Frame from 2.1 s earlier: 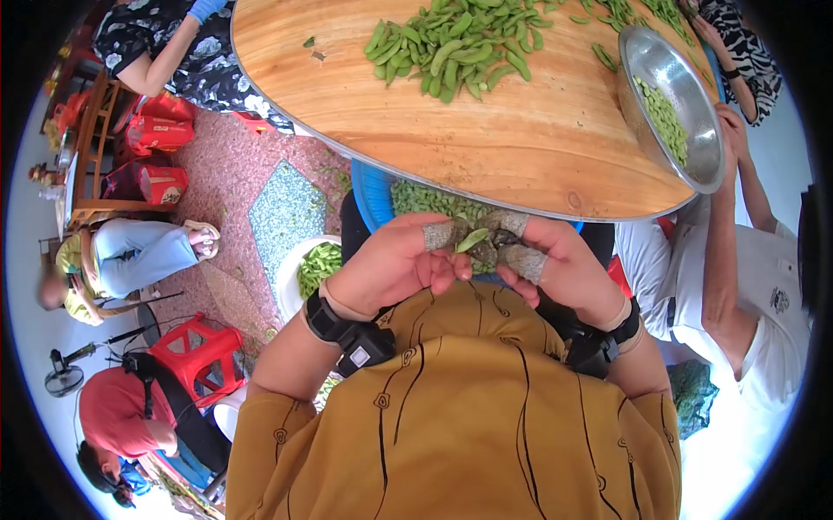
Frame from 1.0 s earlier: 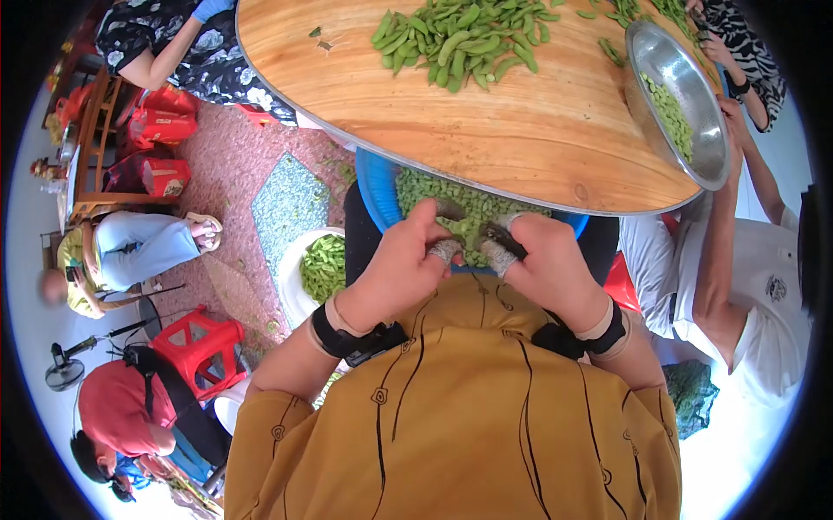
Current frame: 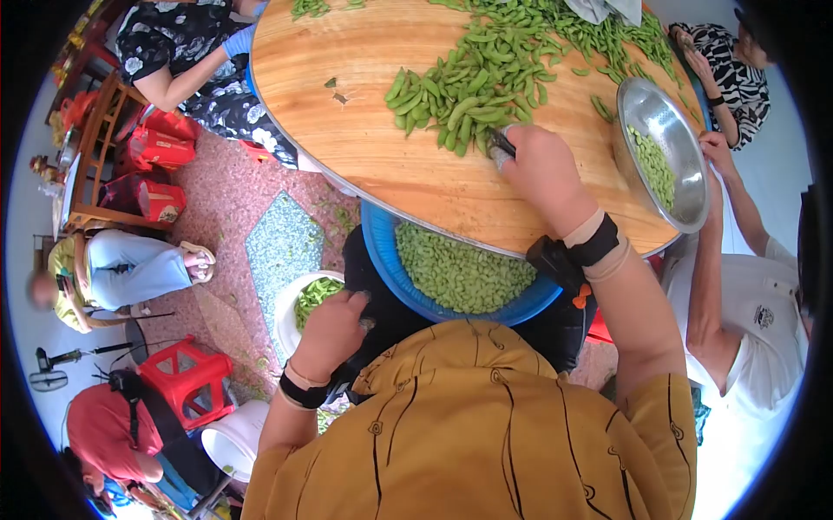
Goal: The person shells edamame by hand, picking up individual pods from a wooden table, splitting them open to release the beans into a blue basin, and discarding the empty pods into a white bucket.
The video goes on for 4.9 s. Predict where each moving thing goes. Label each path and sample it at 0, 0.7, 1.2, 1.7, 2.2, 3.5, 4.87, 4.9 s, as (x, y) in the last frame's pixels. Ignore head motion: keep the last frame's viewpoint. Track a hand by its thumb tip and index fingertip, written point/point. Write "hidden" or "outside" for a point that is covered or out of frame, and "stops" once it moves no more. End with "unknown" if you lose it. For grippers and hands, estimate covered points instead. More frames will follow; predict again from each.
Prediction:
small black knife: (501, 142) (549, 126) (557, 199) (531, 244) (510, 262) (500, 275) (502, 289) (509, 280)
green edamame pod: hidden (509, 133) (518, 191) (480, 248) (478, 252) (481, 276) (434, 299) (416, 296)
left hand: (361, 323)/(364, 300) (407, 320)/(410, 299) (464, 282)/(472, 262) (445, 272)/(466, 272) (450, 281)/(470, 263) (454, 293)/(461, 280) (416, 308)/(422, 301) (402, 304)/(407, 295)
right hand: (500, 153)/(514, 151) (539, 137)/(554, 135) (530, 215)/(537, 190) (518, 261)/(518, 224) (515, 289)/(489, 252) (499, 288)/(485, 285) (496, 295)/(503, 280) (497, 291)/(505, 276)

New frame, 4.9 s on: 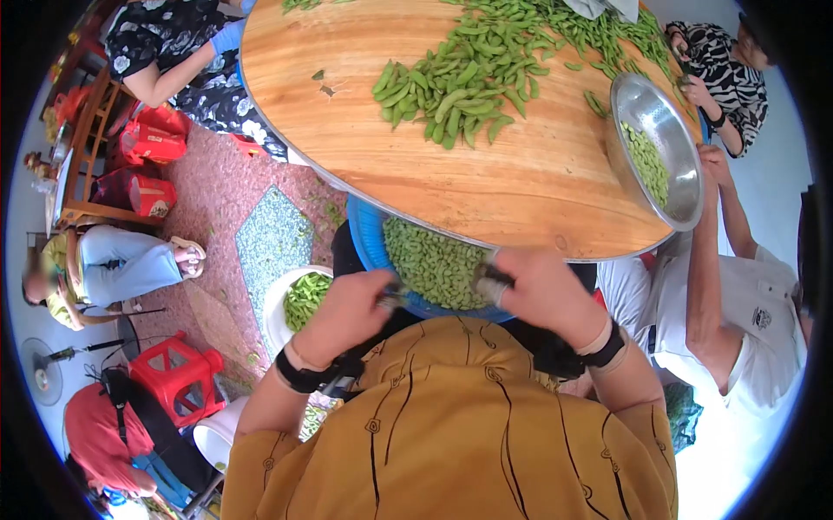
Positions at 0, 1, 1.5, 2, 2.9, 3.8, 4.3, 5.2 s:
small black knife: (497, 276) (543, 208) (502, 238) (497, 244) (504, 267) (496, 273) (494, 284) (500, 284)
green edamame pod: (498, 126) (506, 217) (479, 224) (476, 239) (475, 272) (469, 259) (477, 270) (469, 276)
left hand: (388, 300)/(393, 291) (467, 230)/(493, 199) (448, 257)/(470, 236) (444, 259)/(452, 236) (470, 292)/(470, 288) (455, 285)/(464, 286) (456, 297)/(467, 305) (450, 297)/(458, 299)
right hand: (485, 287)/(493, 272) (526, 225)/(521, 217) (510, 267)/(485, 233) (502, 263)/(475, 238) (504, 286)/(491, 275) (500, 296)/(481, 283) (502, 293)/(477, 283) (486, 288)/(489, 267)

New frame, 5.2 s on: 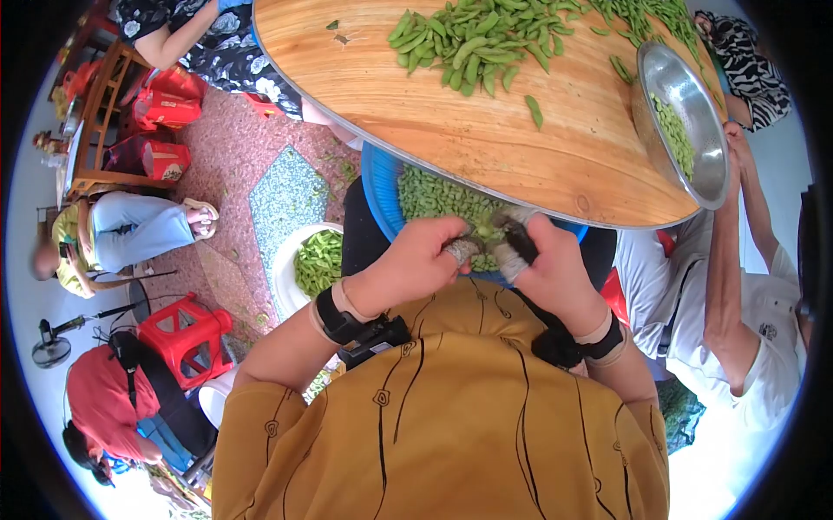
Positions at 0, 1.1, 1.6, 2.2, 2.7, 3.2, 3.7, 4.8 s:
small black knife: (517, 239) (534, 214) (540, 131) (510, 226) (498, 232) (492, 234) (514, 243) (512, 232)
green edamame pod: (484, 230) (389, 248) hidden hidden hidden hidden hidden hidden
green edamame pod: (534, 110) (534, 110) (517, 136) (485, 218) (479, 228) (470, 239) (484, 238) (482, 245)
left hand: (462, 251)/(470, 254) (381, 262)/(373, 259) (414, 247)/(412, 236) (468, 237)/(477, 236) (459, 229)/(462, 239) (447, 243)/(455, 228) (469, 249)/(476, 258) (469, 246)/(469, 256)
right hand: (501, 242)/(506, 220) (517, 227)/(530, 220) (522, 154)/(531, 153) (514, 255)/(496, 236) (502, 243)/(485, 239) (495, 250)/(480, 249) (503, 255)/(500, 244) (495, 248)/(497, 248)

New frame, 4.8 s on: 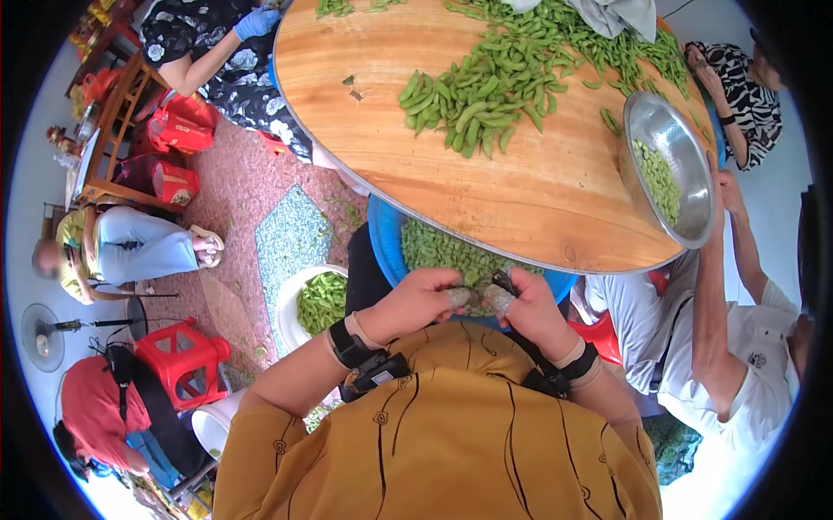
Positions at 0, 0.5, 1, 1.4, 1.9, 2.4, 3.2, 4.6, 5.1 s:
small black knife: (504, 282) (496, 291) (503, 283) (487, 288) (485, 288) (545, 109) (514, 251) (507, 288) (492, 286)
green edamame pod: (476, 294) (472, 297) (476, 290) (455, 284) (457, 292) hidden hidden hidden hidden
green edamame pod: (534, 116) (534, 116) (534, 116) (534, 116) (534, 116) (531, 111) (477, 237) (478, 288) (467, 295)
left hand: (465, 295)/(464, 304) (458, 288)/(451, 295) (466, 287)/(469, 297) (438, 276)/(440, 289) (443, 292)/(442, 305) (356, 299)/(344, 285) (471, 259)/(482, 253) (465, 301)/(470, 308) (433, 303)/(447, 304)
right hand: (488, 296)/(490, 296) (489, 305)/(497, 290) (484, 297)/(485, 292) (477, 305)/(485, 287) (480, 297)/(483, 286) (536, 121)/(550, 114) (519, 282)/(501, 250) (499, 302)/(491, 287) (497, 302)/(501, 287)

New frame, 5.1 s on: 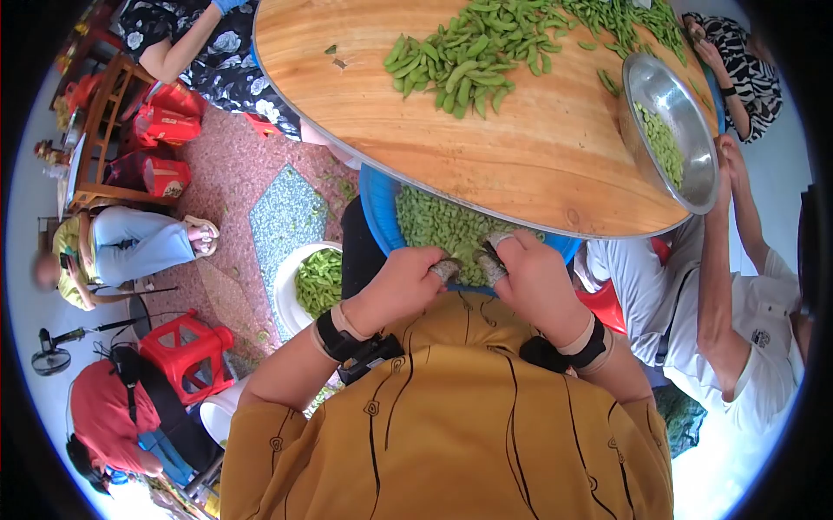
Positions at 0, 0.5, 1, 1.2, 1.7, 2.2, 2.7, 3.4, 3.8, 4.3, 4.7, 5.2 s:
small black knife: (492, 253) (512, 255) (511, 177) (489, 108) (526, 228) (517, 224) (513, 236) (509, 251) (492, 259) (493, 255) (503, 260) (498, 118)
green edamame pod: (466, 264) (483, 271) (345, 266) hidden hidden hidden hidden hidden hidden hidden hidden hidden
green edamame pod: (498, 96) (498, 96) (498, 96) (495, 90) (489, 186) (496, 207) (495, 231) (483, 247) (474, 271) (467, 264) (478, 284) hidden
left hand: (431, 273)/(445, 274) (468, 289)/(482, 282) (343, 281)/(332, 277) (365, 279)/(355, 271) (486, 210)/(499, 214) (475, 236)/(496, 227) (479, 253)/(485, 250) (470, 263)/(482, 270) (449, 288)/(474, 288) (448, 265)/(452, 269) (471, 295)/(473, 303) (338, 279)/(332, 273)
right hand: (498, 271)/(502, 254) (488, 276)/(498, 271) (492, 185)/(510, 173) (483, 121)/(496, 110) (510, 236)/(514, 214) (527, 257)/(505, 225) (520, 252)/(496, 230) (509, 264)/(495, 257) (493, 279)/(498, 256) (485, 268)/(494, 250) (488, 284)/(494, 279) (484, 128)/(499, 120)

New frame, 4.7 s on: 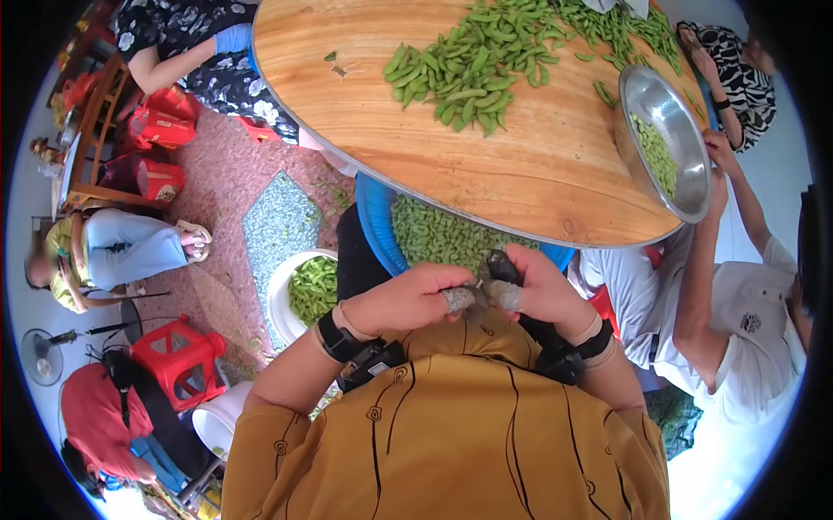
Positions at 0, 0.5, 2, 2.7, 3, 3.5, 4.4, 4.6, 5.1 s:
small black knife: (502, 268) (499, 130) (495, 219) (493, 237) (490, 243) (502, 251) (496, 253) (492, 252) (491, 244)
green edamame pod: hidden hidden (465, 206) (473, 236) (468, 241) (473, 263) (475, 264) (473, 260) (468, 254)
left hand: (471, 302)/(473, 309) (337, 286)/(330, 280) (455, 229)/(467, 228) (454, 270)/(461, 258) (453, 250)/(453, 236) (458, 278)/(468, 284) (459, 269)/(471, 275) (461, 264)/(470, 272) (459, 254)/(469, 257)
right hand: (488, 291)/(493, 286) (486, 140)/(500, 132) (502, 251)/(479, 212) (505, 260)/(472, 229) (493, 261)/(474, 251) (494, 267)/(486, 253) (495, 269)/(497, 254) (492, 267)/(496, 253) (486, 259)/(484, 234)

